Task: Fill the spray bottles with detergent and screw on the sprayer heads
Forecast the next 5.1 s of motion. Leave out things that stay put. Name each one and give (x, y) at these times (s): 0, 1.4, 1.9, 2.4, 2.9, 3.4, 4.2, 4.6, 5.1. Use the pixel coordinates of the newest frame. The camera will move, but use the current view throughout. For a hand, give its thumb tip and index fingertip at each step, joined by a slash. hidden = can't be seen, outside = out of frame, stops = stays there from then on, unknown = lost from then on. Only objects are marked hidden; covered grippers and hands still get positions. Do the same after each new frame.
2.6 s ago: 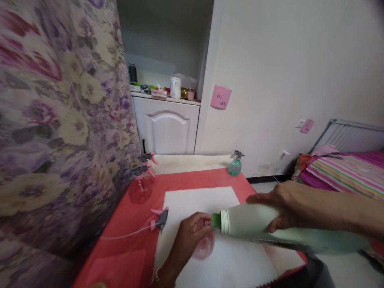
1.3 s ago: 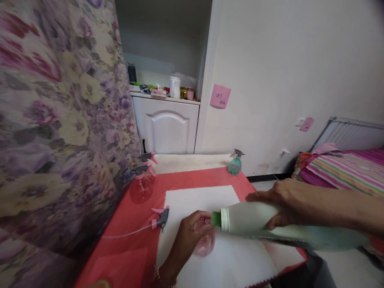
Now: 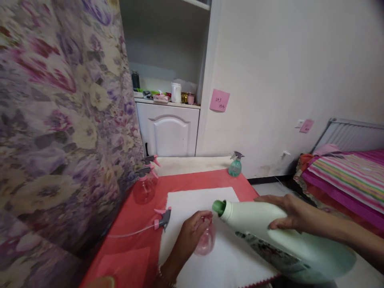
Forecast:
clear pink spray bottle: (204, 238) (203, 238) (203, 238) (215, 248) stops
grey and pink sprayer head with tube: (164, 218) (166, 215) (164, 216) (178, 205) (229, 190) (258, 202) (230, 220) (231, 219) (234, 219)
left hand: (209, 220)/(214, 216) (167, 220)/(171, 214) (156, 225)/(161, 220) (167, 218)/(170, 210) (215, 211)/(204, 203) (242, 213)/(228, 207) (224, 230)/(215, 220) (224, 230)/(216, 220) (228, 231)/(220, 221)

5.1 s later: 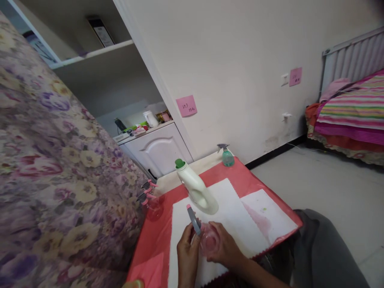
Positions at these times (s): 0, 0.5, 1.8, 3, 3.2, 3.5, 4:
clear pink spray bottle: (209, 240) (210, 240) (204, 247) (203, 251) (203, 250) stops
left hand: (201, 229)/(199, 222) (200, 231)/(199, 220) (188, 226)/(191, 222) (196, 222)/(196, 227) stops
right hand: (208, 264)/(209, 224) (211, 259)/(209, 223) (200, 234)/(195, 230) (198, 234)/(197, 230) (197, 232)/(200, 230) stops

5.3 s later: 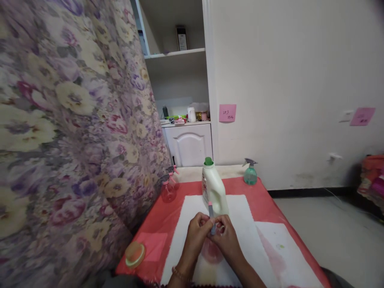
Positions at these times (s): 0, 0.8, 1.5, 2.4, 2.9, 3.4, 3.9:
clear pink spray bottle: (212, 249) (212, 248) (212, 250) (215, 238) (214, 240) (213, 238) hidden
left hand: (214, 218)/(210, 222) (213, 219)/(210, 224) (213, 219)/(210, 223) (214, 218)/(211, 225) (215, 218)/(210, 224) (204, 225)/(206, 220) (203, 237)/(204, 229)
right hand: (209, 230)/(212, 224) (211, 230)/(210, 222) (211, 230)/(211, 224) (207, 242)/(214, 221) (209, 248)/(213, 223) (209, 252)/(215, 221) unknown

